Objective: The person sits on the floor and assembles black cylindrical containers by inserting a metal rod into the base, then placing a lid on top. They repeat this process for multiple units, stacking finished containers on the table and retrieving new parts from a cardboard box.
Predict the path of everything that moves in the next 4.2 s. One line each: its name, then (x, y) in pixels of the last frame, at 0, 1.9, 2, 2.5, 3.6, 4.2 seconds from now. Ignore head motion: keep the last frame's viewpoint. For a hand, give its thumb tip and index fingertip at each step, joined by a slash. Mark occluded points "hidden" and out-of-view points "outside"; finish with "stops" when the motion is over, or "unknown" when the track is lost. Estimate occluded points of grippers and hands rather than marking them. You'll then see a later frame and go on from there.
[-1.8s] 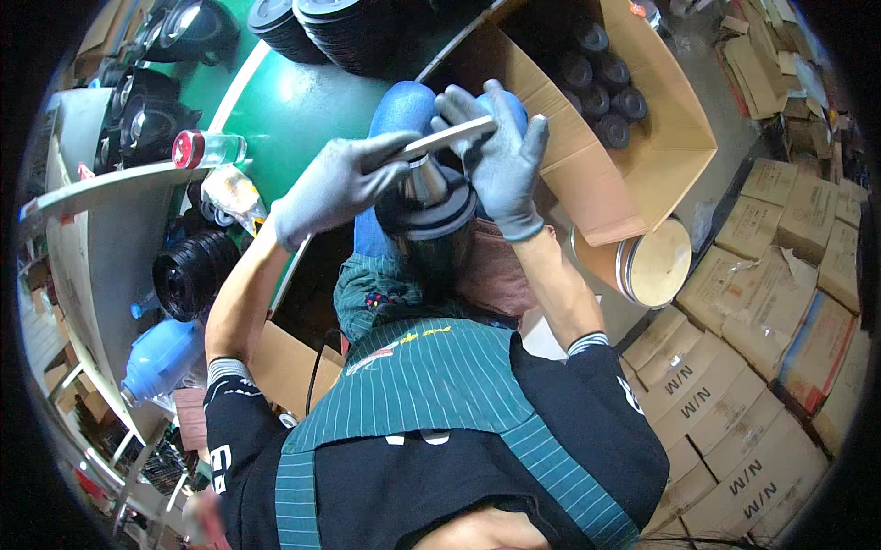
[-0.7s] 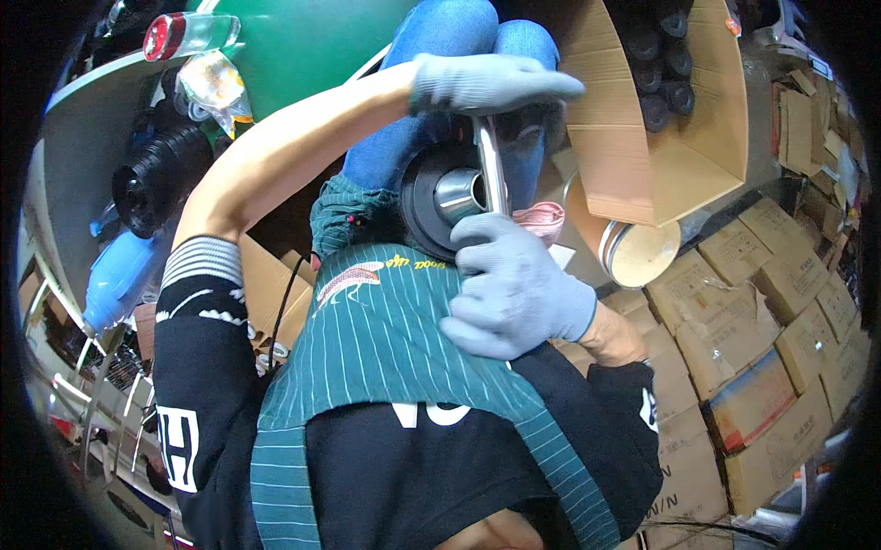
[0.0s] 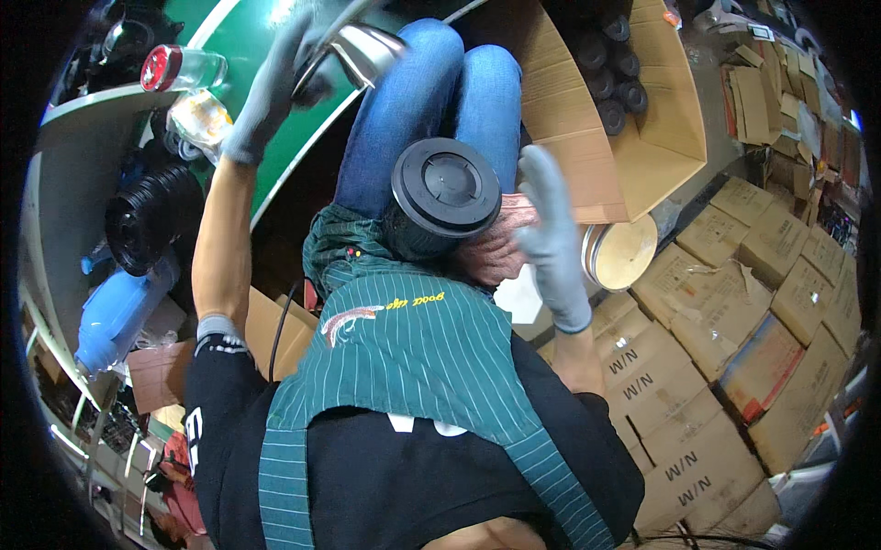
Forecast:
metal T-handle wrench: (344, 34) (296, 51) stops
black thermos jug: hidden outside hidden outside (285, 129) (300, 134)
right hand: (500, 235)/(533, 153) (379, 161)/(348, 166) (371, 160)/(344, 173) (277, 41)/outside outside outside

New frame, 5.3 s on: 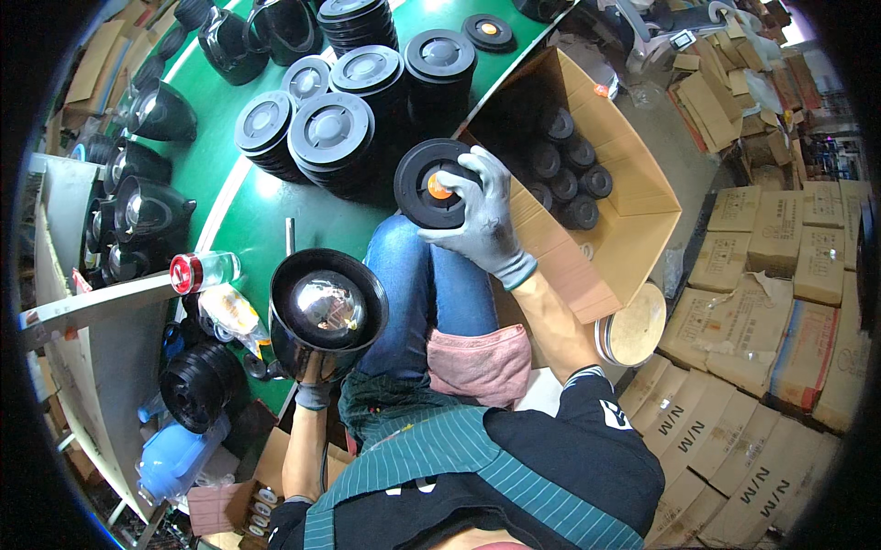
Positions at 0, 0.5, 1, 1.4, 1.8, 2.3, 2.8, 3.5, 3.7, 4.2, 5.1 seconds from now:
black thermos jug: (325, 313) (317, 313) (317, 328) (333, 307) (328, 334) (354, 360) (355, 380) (375, 395) (383, 440) (352, 371) (372, 386)
black round lid with orange sticker: (438, 184) (531, 77) (481, 24) stops
black round base lid: (330, 129) (330, 129) (330, 129) (324, 130) (341, 315) (407, 363) (437, 346) (437, 446) (432, 481) (431, 368) (458, 383)
left hand: (313, 342)/(313, 321) (310, 342)/(314, 322) (307, 346)/(313, 327) (336, 345)/(326, 319) (348, 343)/(342, 316) (335, 348)/(346, 320) (303, 363)/(294, 332) (351, 366)/(368, 328) (384, 405)/(381, 358) (295, 362)/(297, 328) (332, 362)/(323, 324)
right hand: (426, 230)/(441, 179) (505, 89)/(543, 76) (495, 26)/(519, 18) (319, 176)/(322, 110) (372, 379)/(326, 288) (429, 413)/(398, 329) (431, 377)/(427, 271) (437, 467)/(401, 411) (434, 498)/(381, 500) (443, 376)/(441, 281) (478, 363)/(457, 293)

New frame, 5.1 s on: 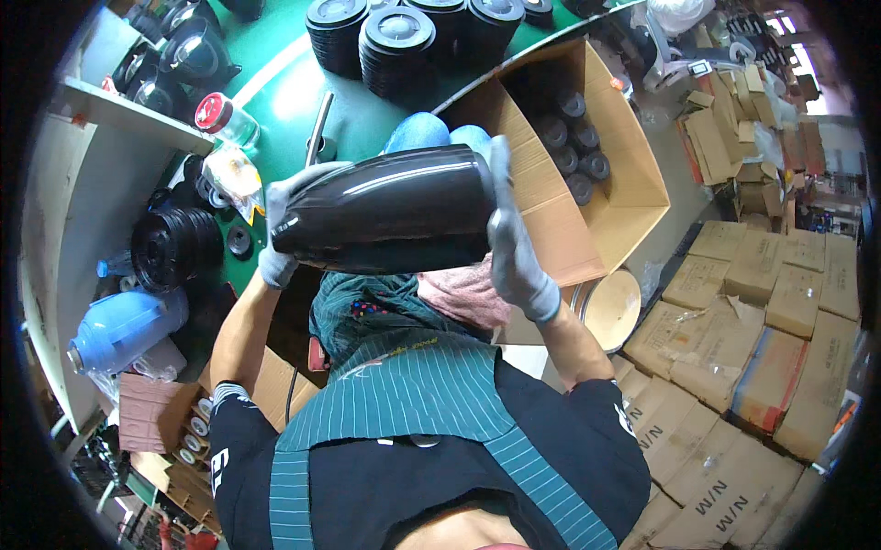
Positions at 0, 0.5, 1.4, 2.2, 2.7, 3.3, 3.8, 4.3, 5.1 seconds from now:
metal T-handle wrench: (319, 133) (319, 133) hidden (455, 213) (468, 204) (329, 138) (337, 114) stops
black thermos jug: (388, 210) (475, 216) hidden (430, 218) (430, 218) (435, 255) (394, 167) outside outside
black round base lid: (486, 199) (524, 173) hidden (428, 213) (428, 213) (437, 245) (458, 115) hidden hidden
left hand: (341, 205)/(343, 169) (415, 254)/(426, 210) (503, 266)/(512, 186) (483, 164)/(501, 161) (537, 168)/(502, 196) (318, 160)/(319, 172) (355, 230)/(321, 182) outside outside
right hand: (499, 204)/(484, 154) (520, 177)/(503, 147) (484, 133)/(452, 125) (457, 328)/(479, 320) (421, 311)/(401, 294) (439, 297)/(455, 226) (510, 122)/(466, 114) (336, 199)/(307, 182) (323, 141)/(302, 113)

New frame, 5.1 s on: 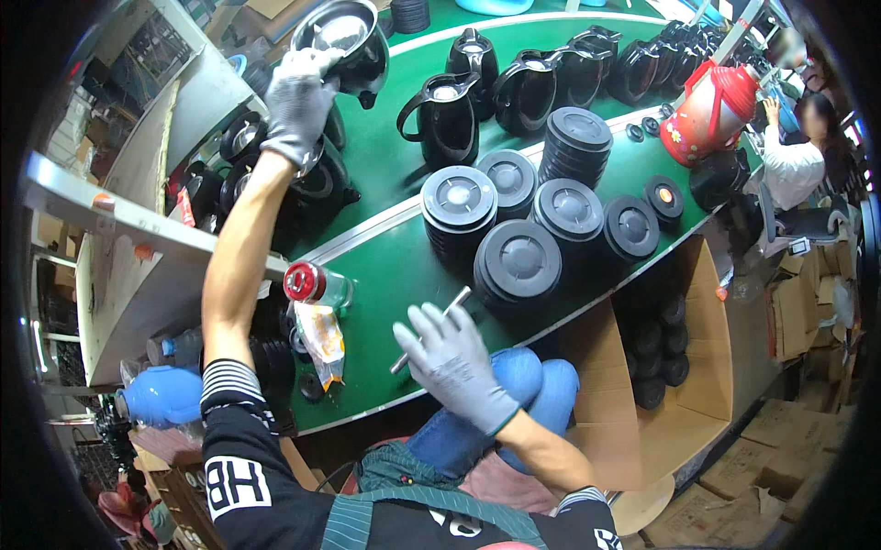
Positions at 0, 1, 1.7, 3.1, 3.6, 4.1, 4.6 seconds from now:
black thermos jug: (344, 49) (393, 406) (406, 369) (438, 440) (457, 464) (460, 453) (528, 489)
black round base lid: (520, 258) (520, 258) (465, 360) (521, 481) (524, 525) (534, 528) (550, 472)
left hand: (334, 80)/(338, 56) (369, 394)/(362, 354) (385, 394)/(387, 368) (392, 418)/(404, 394) (409, 427)/(419, 401) (411, 408)/(423, 387) (441, 425)/(473, 408)
right hand: (415, 357)/(400, 325) (437, 483)/(455, 465) (458, 401)/(482, 326) (528, 501)/(541, 432) outside/(558, 472) outside/(571, 477) (533, 487)/(552, 443)

